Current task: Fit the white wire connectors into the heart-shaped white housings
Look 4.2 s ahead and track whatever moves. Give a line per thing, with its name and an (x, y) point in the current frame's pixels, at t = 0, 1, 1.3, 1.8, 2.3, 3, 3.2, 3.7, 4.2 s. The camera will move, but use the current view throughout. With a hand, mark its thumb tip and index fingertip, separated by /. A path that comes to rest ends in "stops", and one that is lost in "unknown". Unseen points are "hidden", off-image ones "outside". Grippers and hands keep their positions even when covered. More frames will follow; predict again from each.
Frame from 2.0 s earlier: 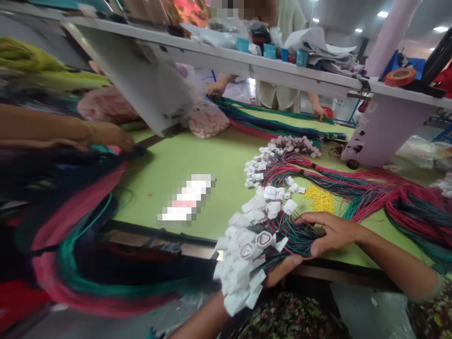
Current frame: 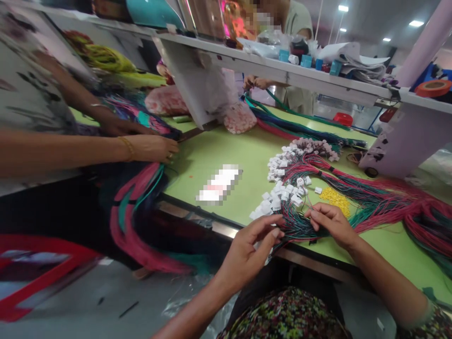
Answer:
wire bundle with white connectors: (286, 217) (284, 211) (284, 212) (285, 218) (283, 214) (285, 213) (282, 221) (277, 223) (277, 222)
left hand: (282, 235)/(286, 221) (294, 227)/(293, 222) (296, 230)/(295, 224) (305, 229)/(305, 224) (292, 224)/(291, 213) (296, 226)/(291, 215) (267, 218)/(263, 204) (259, 247)/(263, 235) (253, 243)/(256, 229)
right hand: (311, 213)/(305, 220) (303, 236)/(304, 247) (304, 230)/(302, 230) (316, 213)/(307, 217) (333, 202)/(326, 212) (295, 242)/(297, 237) (295, 227)/(300, 237) (283, 229)/(291, 239) (281, 252)/(279, 242)

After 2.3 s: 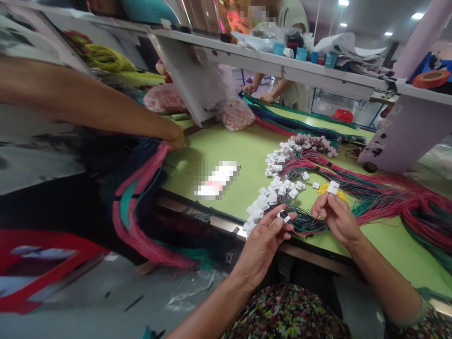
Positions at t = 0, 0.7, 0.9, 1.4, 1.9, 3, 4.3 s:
wire bundle with white connectors: (278, 207) (280, 207) (277, 215) (273, 217) (274, 216) (284, 205) (287, 198)
left hand: (287, 217)/(287, 207) (291, 219)/(286, 209) (261, 211)/(257, 198) (255, 240)/(258, 228) (249, 236)/(252, 222) (309, 232)/(306, 198) (312, 201)/(308, 203)
right hand: (328, 194)/(321, 206) (290, 234)/(292, 230) (290, 220)/(295, 231) (280, 222)/(288, 233) (278, 246)/(276, 236) (327, 200)/(324, 199) (322, 202)/(318, 199)

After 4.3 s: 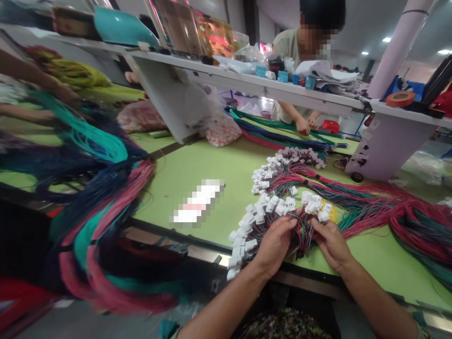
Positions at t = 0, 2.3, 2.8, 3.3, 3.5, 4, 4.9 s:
wire bundle with white connectors: (274, 218) (269, 240) (267, 236) (267, 242) (266, 243) (267, 241) (264, 239)
left hand: (300, 220)/(297, 222) (308, 245)/(304, 237) (304, 239)/(303, 237) (303, 245)/(302, 239) (298, 246)/(298, 241) (301, 242)/(299, 239) (297, 243)/(295, 236)
right hand: (311, 219)/(307, 216) (313, 243)/(310, 232) (326, 245)/(322, 239) (327, 248)/(321, 249) (315, 234)/(309, 234) (305, 233)/(308, 235) (301, 231)/(302, 235)

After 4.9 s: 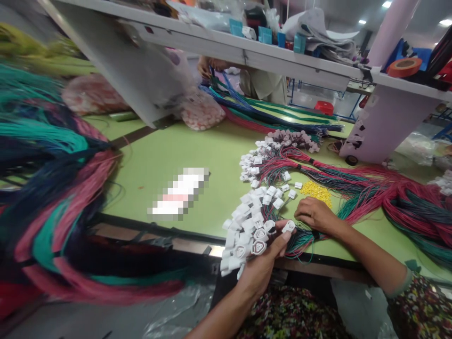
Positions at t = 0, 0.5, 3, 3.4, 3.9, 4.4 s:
wire bundle with white connectors: (256, 228) (256, 233) (259, 241) (261, 232) stops
left hand: (291, 230)/(289, 223) (295, 237)/(295, 228) (306, 251)/(304, 238) (304, 232)/(309, 243) (305, 237)/(303, 231) (304, 235)/(302, 232)
right hand: (295, 216)/(296, 221) (306, 232)/(301, 234) (305, 245)/(301, 235) (311, 240)/(308, 222) (325, 215)/(322, 219) (316, 219)/(316, 223)

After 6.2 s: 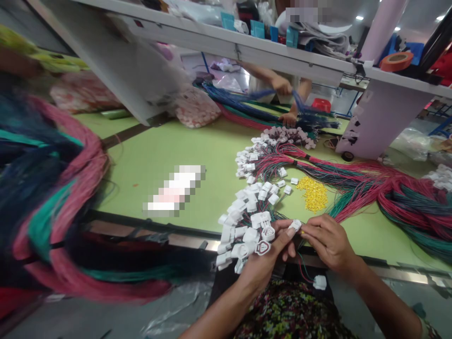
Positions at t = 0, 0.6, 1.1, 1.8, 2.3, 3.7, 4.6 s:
wire bundle with white connectors: (251, 228) (253, 231) (256, 236) (257, 235) (256, 233) (261, 236) (257, 224)
small yellow insert: (302, 227) (304, 233) (305, 238) (306, 238) hidden hidden hidden
left hand: (295, 228)/(297, 226) (299, 235)/(300, 230) (303, 243)/(300, 231) stops
right hand: (307, 236)/(296, 229) (309, 233)/(304, 234) (308, 237)/(305, 236) (308, 238)/(307, 236) (306, 237)/(303, 229) (303, 243)/(302, 236) (327, 212)/(323, 212)

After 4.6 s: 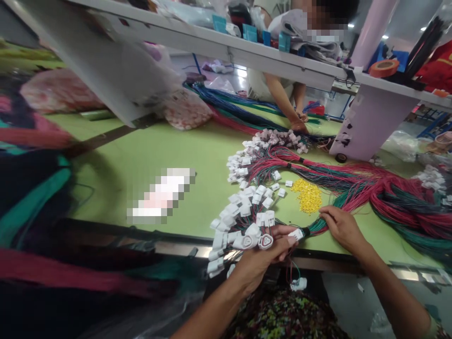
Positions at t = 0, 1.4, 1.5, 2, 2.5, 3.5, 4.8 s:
small yellow insert: hidden hidden hidden (298, 229) (298, 229) (299, 239) hidden
left hand: (296, 236)/(297, 233) (295, 233)/(296, 236) (294, 232)/(295, 234) (291, 230)/(291, 230) (289, 230)/(290, 230) (294, 249)/(293, 239) (292, 230)/(293, 224)
right hand: (321, 213)/(317, 213) (304, 225)/(303, 224) (304, 227)/(304, 224) (298, 233)/(296, 233) (298, 232)/(298, 231) (307, 244)/(296, 242) (305, 289)/(302, 289)

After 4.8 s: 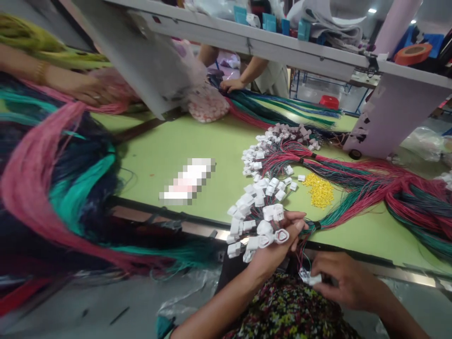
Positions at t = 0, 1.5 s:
right hand: (313, 280)/(311, 280) (328, 219)/(324, 220)

